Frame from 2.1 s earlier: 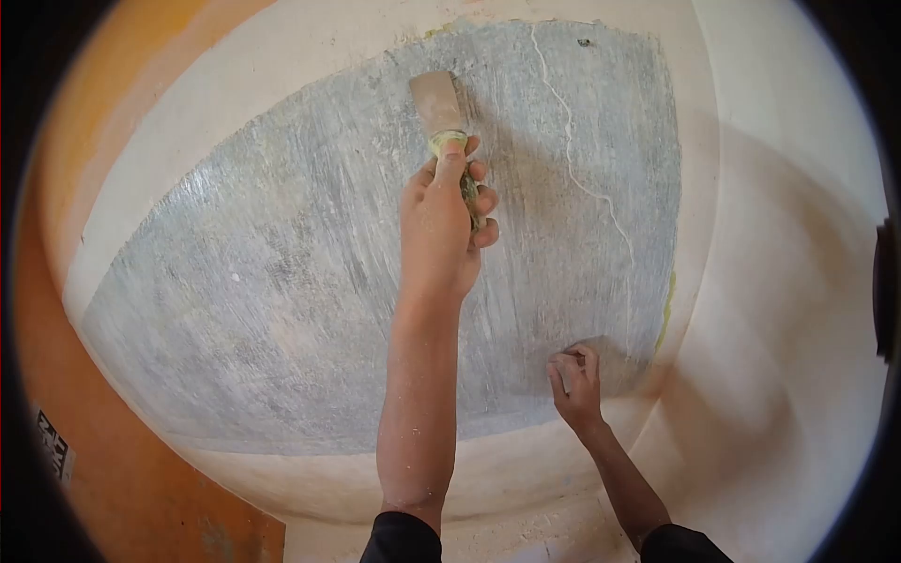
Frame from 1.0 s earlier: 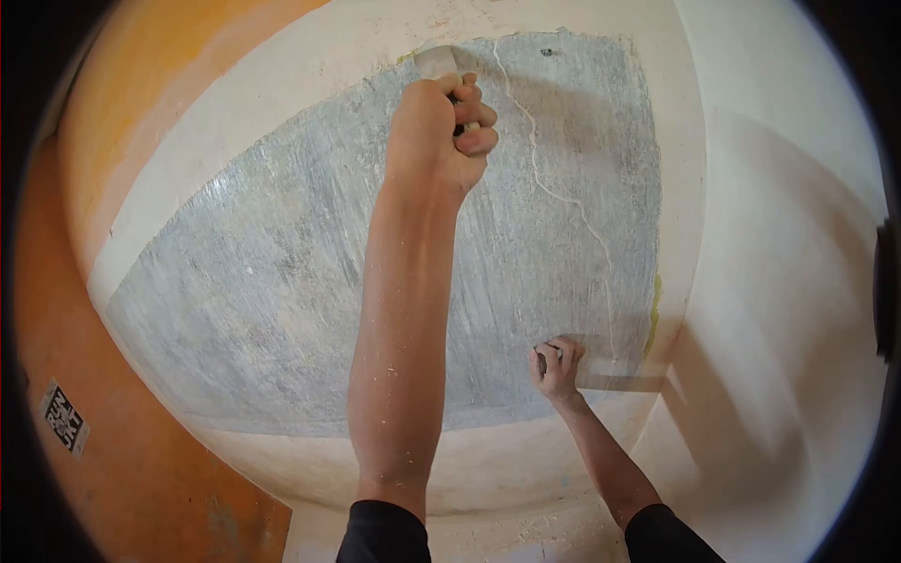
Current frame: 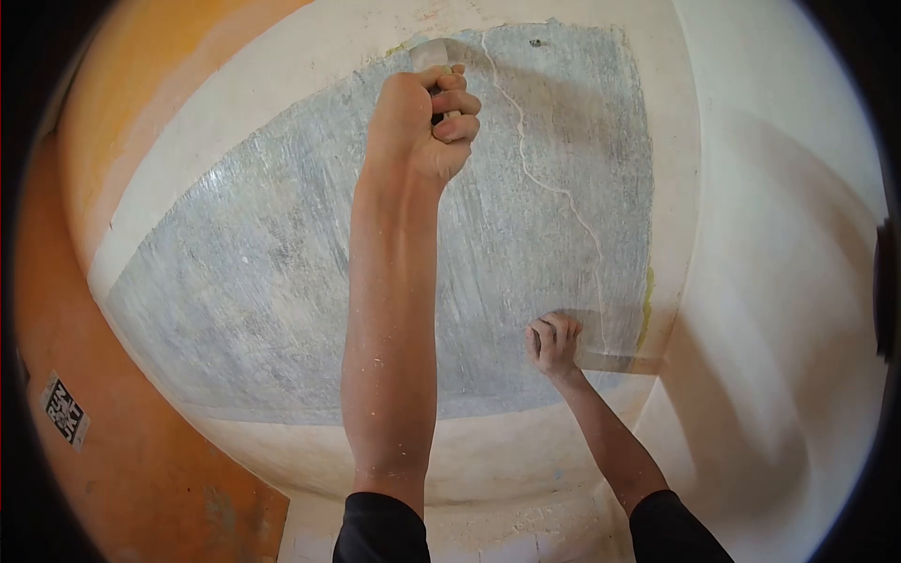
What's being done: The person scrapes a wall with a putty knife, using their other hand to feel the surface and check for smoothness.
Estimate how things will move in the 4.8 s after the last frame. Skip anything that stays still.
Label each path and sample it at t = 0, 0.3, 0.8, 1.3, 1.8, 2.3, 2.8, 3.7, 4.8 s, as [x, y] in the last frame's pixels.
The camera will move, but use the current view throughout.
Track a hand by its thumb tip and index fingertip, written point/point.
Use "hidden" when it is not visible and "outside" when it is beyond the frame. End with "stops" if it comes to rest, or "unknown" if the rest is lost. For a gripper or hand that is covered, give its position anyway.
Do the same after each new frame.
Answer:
putty knife with green handle: [436, 76] [437, 87] [475, 82] [488, 65] [491, 57] [454, 61] [407, 82] [407, 125] [439, 75]
left hand: [455, 82]/[461, 71] [456, 77]/[463, 72] [493, 79]/[498, 73] [518, 80]/[513, 64] [522, 78]/[517, 64] [477, 79]/[475, 67] [428, 93]/[428, 83] [369, 158]/[386, 159] [308, 184]/[311, 184]

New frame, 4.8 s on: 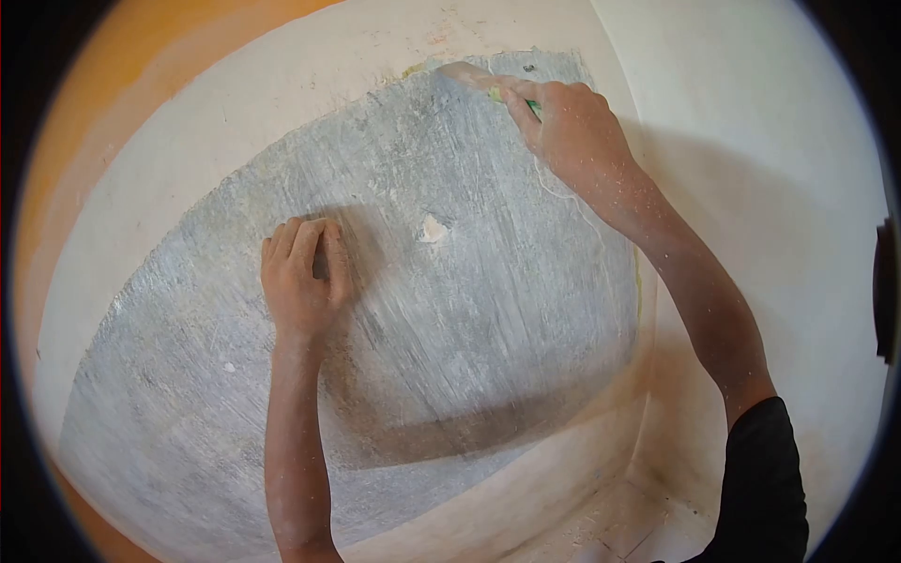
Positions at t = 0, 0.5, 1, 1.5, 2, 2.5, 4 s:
putty knife with green handle: [493, 90] [492, 88] [500, 98] [506, 98] [500, 96] [484, 86] [450, 96]
left hand: [330, 231]/[330, 231] [329, 230]/[330, 229] [332, 243]/[334, 243] [340, 249]/[342, 250] [341, 252]/[342, 253] [344, 261]/[343, 257] [306, 313]/[306, 312]
right hand: [512, 105]/[517, 106] [505, 106]/[504, 99] [514, 109]/[514, 104] [518, 101]/[520, 98] [514, 105]/[512, 101] [494, 99]/[489, 99] [462, 112]/[481, 120]

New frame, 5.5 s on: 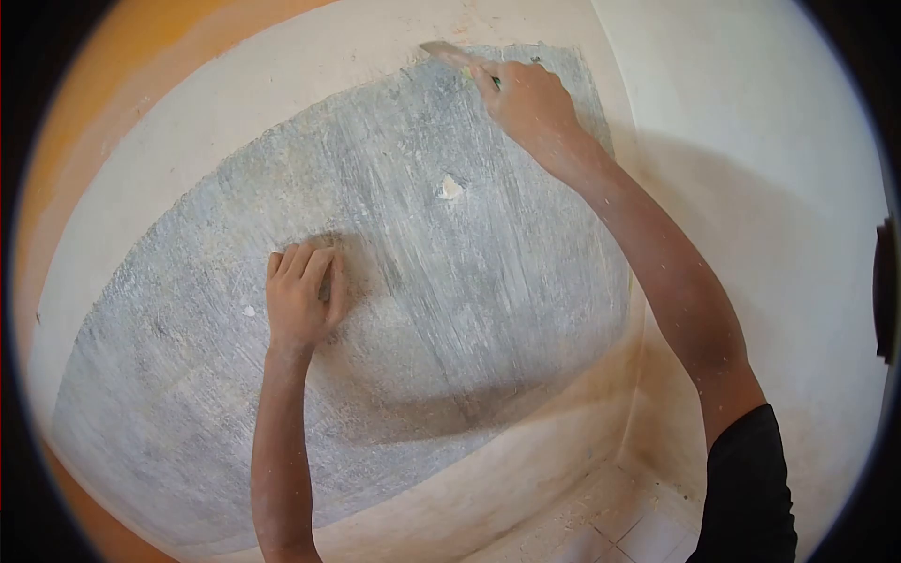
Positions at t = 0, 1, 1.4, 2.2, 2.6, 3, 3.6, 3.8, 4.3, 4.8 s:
putty knife with green handle: [469, 63] [475, 73] [466, 82] [460, 87] [456, 83] [460, 73] [467, 79] [472, 88] [474, 91] [461, 97]
left hand: [334, 265]/[333, 260] [302, 288]/[303, 292] [303, 289]/[302, 291] [304, 292]/[305, 294] [305, 291]/[305, 294] [300, 287]/[301, 290] [303, 291]/[302, 295] [305, 291]/[305, 294] [309, 294]/[307, 296] [314, 295]/[312, 297]
right hand: [476, 78]/[479, 81] [486, 85]/[491, 87] [473, 89]/[486, 102] [472, 93]/[474, 91] [470, 89]/[471, 90] [466, 74]/[471, 72] [475, 84]/[478, 81] [480, 91]/[483, 88] [479, 100]/[484, 100] [465, 105]/[478, 103]

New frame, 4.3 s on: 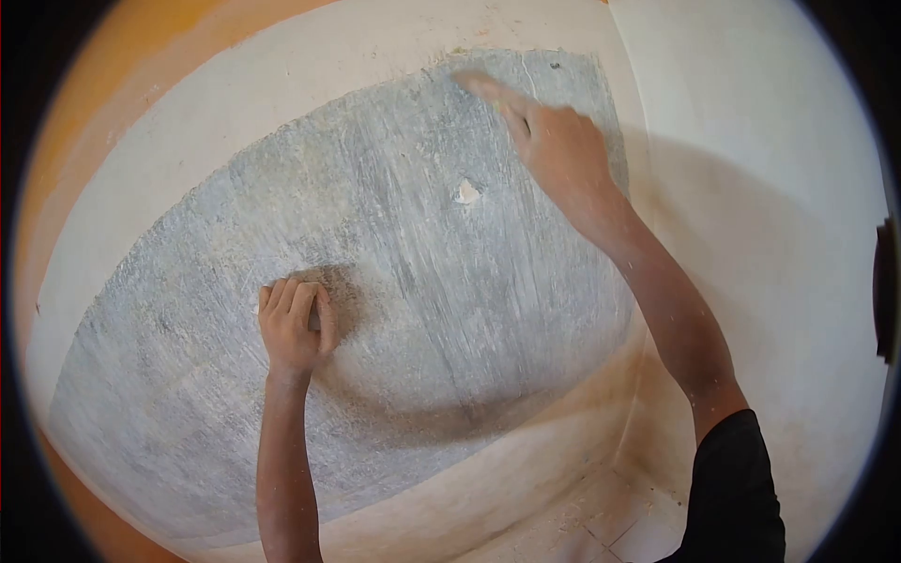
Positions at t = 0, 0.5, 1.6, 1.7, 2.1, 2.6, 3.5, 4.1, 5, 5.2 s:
putty knife with green handle: [498, 97] [484, 102] [471, 78] [475, 100] [463, 85] [470, 96] [463, 89] [431, 85] [455, 91] [455, 88]
left hand: [321, 295]/[320, 298] [327, 296]/[325, 298] [322, 303]/[321, 307] [324, 307]/[322, 309] [323, 310]/[321, 311] [323, 306]/[321, 310] [324, 309]/[324, 312] [324, 319]/[321, 321] stops
right hand: [504, 107]/[508, 106] [489, 111]/[501, 109] [484, 96]/[488, 98] [485, 103]/[490, 102] [476, 101]/[481, 96] [476, 101]/[489, 99] [471, 101]/[481, 99] [437, 99]/[447, 98] [469, 102]/[482, 108] [465, 99]/[478, 107]

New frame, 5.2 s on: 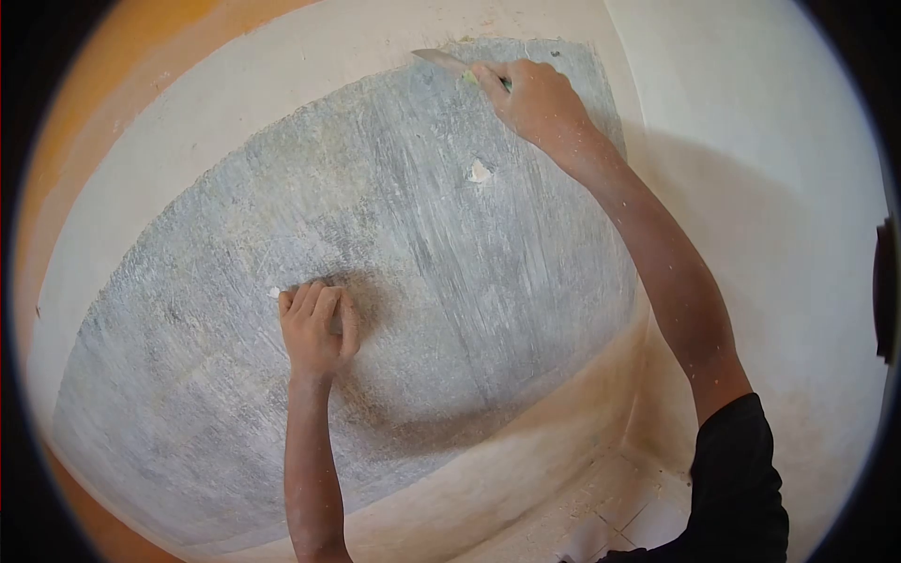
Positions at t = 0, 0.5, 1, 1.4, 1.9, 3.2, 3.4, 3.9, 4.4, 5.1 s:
putty knife with green handle: [469, 72] [463, 72] [471, 107] [450, 120] [446, 79] [464, 70] [465, 69] [465, 81] [466, 88] [461, 83]
left hand: [343, 299]/[342, 302] [340, 310]/[338, 312] [337, 311]/[339, 316] [334, 317]/[334, 319] stops
right hand: [480, 81]/[490, 90] [471, 79]/[478, 79] [471, 113]/[479, 105] [451, 135]/[452, 116] [454, 98]/[462, 94] [469, 80]/[484, 75] [470, 84]/[482, 77] [472, 89]/[485, 81] [467, 90]/[477, 84] [465, 87]/[478, 85]

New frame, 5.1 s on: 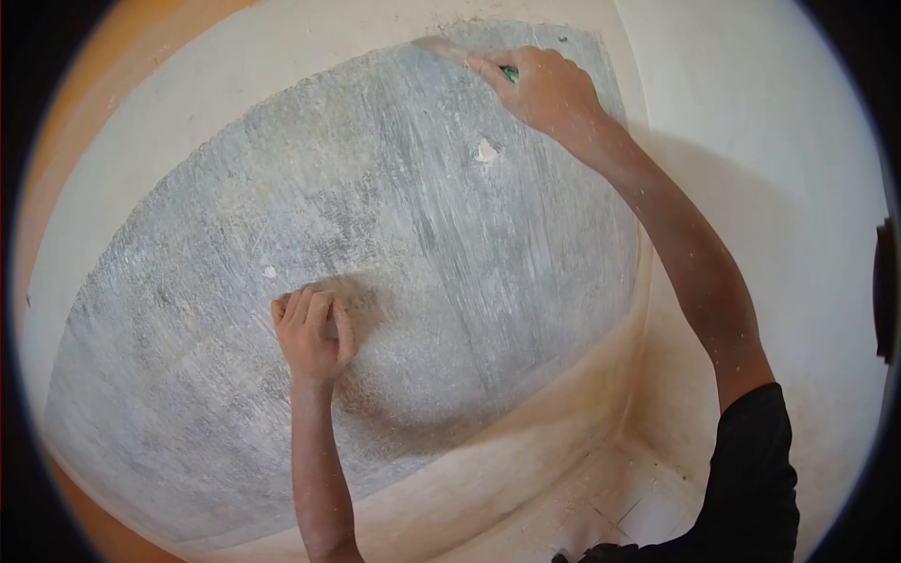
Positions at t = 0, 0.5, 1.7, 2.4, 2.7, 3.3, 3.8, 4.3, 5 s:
putty knife with green handle: [472, 59] [467, 54] [460, 66] [463, 73] [459, 61] [461, 53] [462, 46] [462, 56] [451, 53]
right hand: [477, 61]/[488, 62] [471, 67]/[483, 67] [464, 79]/[476, 75] [462, 78]/[477, 77] [460, 65]/[474, 65] [467, 63]/[473, 63] [473, 57]/[477, 61] [463, 61]/[476, 65] [454, 63]/[467, 61]

